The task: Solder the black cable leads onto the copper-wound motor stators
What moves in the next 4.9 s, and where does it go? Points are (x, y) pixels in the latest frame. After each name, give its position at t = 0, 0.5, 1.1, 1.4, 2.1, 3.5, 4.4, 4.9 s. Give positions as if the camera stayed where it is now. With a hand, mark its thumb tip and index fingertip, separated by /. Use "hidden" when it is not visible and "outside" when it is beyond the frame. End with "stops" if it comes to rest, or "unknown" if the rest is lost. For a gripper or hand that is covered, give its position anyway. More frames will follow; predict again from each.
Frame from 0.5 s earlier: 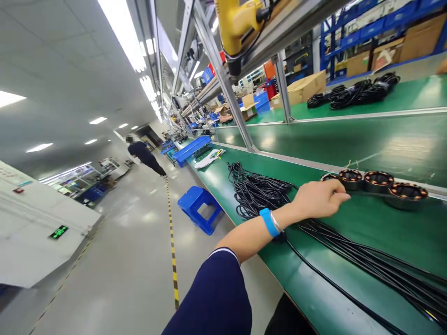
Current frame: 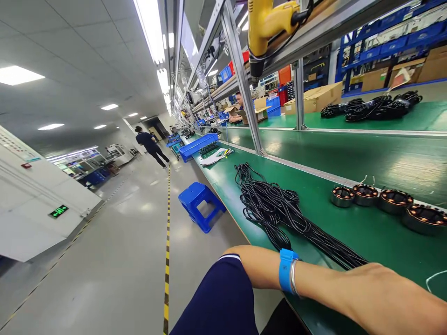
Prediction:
black cable with leads: (382, 254) outside outside outside (383, 273) (378, 273) stops

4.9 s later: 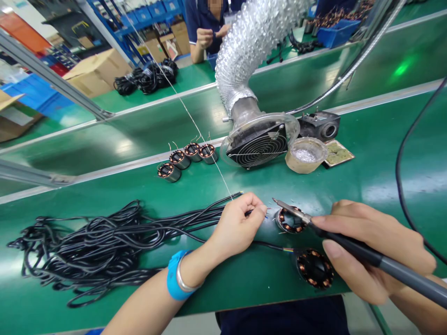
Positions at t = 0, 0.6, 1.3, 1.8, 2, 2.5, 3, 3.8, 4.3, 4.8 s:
soldering iron: (360, 251) (313, 234) (315, 227) (314, 231) (345, 230) (369, 236) (365, 245) (370, 254) (372, 237) (328, 244)
left hand: (266, 206)/(261, 215) (271, 210)/(263, 225) (275, 213)/(263, 219) (273, 206)/(262, 218) (272, 207)/(262, 220) (271, 209)/(264, 224) stops
right hand: (327, 236)/(313, 224) (283, 212)/(273, 210) (282, 217)/(274, 207) (286, 211)/(277, 208) (309, 215)/(300, 201) (335, 228)/(325, 220) (334, 236)/(320, 229) (340, 246)/(324, 233) (328, 226)/(330, 204) (292, 220)/(283, 219)

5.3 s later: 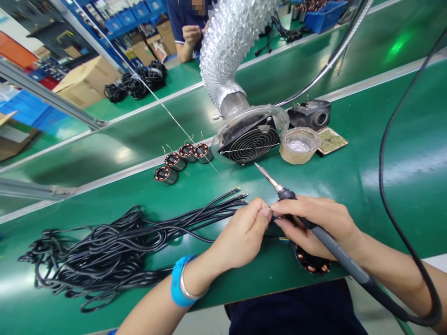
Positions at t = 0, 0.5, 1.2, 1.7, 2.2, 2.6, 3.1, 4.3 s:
soldering iron: (316, 229) (318, 223) (366, 231) (367, 235) (365, 262) (369, 250) (334, 190) (315, 219)
left hand: (271, 207)/(265, 225) (270, 214)/(268, 223) (268, 208)/(270, 223) (269, 207)/(270, 222) (271, 208)/(269, 224) (271, 209)/(269, 224) (270, 209)/(269, 225) (275, 208)/(265, 213)
right hand: (284, 216)/(274, 211) (283, 218)/(278, 206) (330, 223)/(314, 205) (339, 231)/(322, 225) (332, 248)/(314, 241) (343, 241)/(322, 232) (315, 178)/(307, 159) (290, 212)/(284, 207)

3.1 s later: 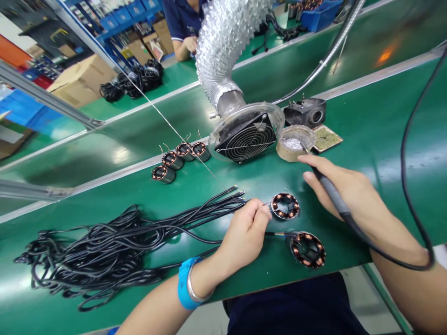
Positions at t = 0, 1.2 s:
soldering iron: (328, 186) (310, 214)
left hand: (266, 205)/(266, 221) (271, 204)/(261, 210)
right hand: (310, 175)/(303, 156) (285, 208)/(279, 203)

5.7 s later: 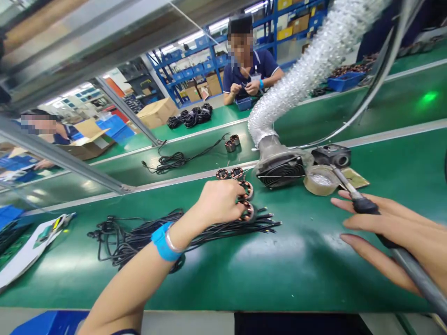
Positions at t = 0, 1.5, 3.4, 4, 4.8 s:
soldering iron: (384, 233) (342, 258) (350, 262) (368, 258) (325, 256)
copper-wound motor stator: (244, 210) (316, 249) (317, 248) (320, 246) (310, 247)
copper-wound motor stator: (244, 190) (296, 205) stops
black cable with leads: hidden hidden (268, 223) (298, 247) (220, 241)
left hand: (240, 203)/(243, 199) (312, 239)/(291, 246) (272, 238)/(259, 242) (302, 227)/(306, 239) (296, 236)/(296, 242)
right hand: (349, 239)/(340, 228) (313, 256)/(319, 238) (313, 257)/(320, 230) (325, 246)/(335, 237) (294, 245)/(296, 230)

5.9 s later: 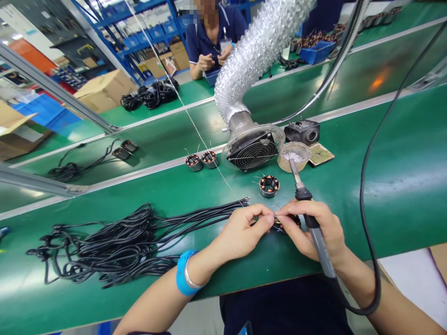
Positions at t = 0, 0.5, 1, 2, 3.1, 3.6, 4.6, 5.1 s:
soldering iron: (312, 223) (332, 212) (343, 214) (337, 229) (338, 229) (338, 225) (307, 223) (309, 221)
left hand: (277, 217)/(274, 225) (266, 206)/(265, 213) (266, 207)/(266, 214) (267, 207)/(266, 215) (267, 208)/(266, 216) (267, 207)/(266, 215) (271, 210)/(267, 220) (270, 211)/(266, 219)
right hand: (282, 216)/(288, 212) (307, 204)/(308, 180) (317, 211)/(309, 204) (312, 224)/(300, 214) (315, 226)/(303, 213) (316, 224)/(310, 204) (280, 209)/(275, 206) (285, 210)/(281, 202)

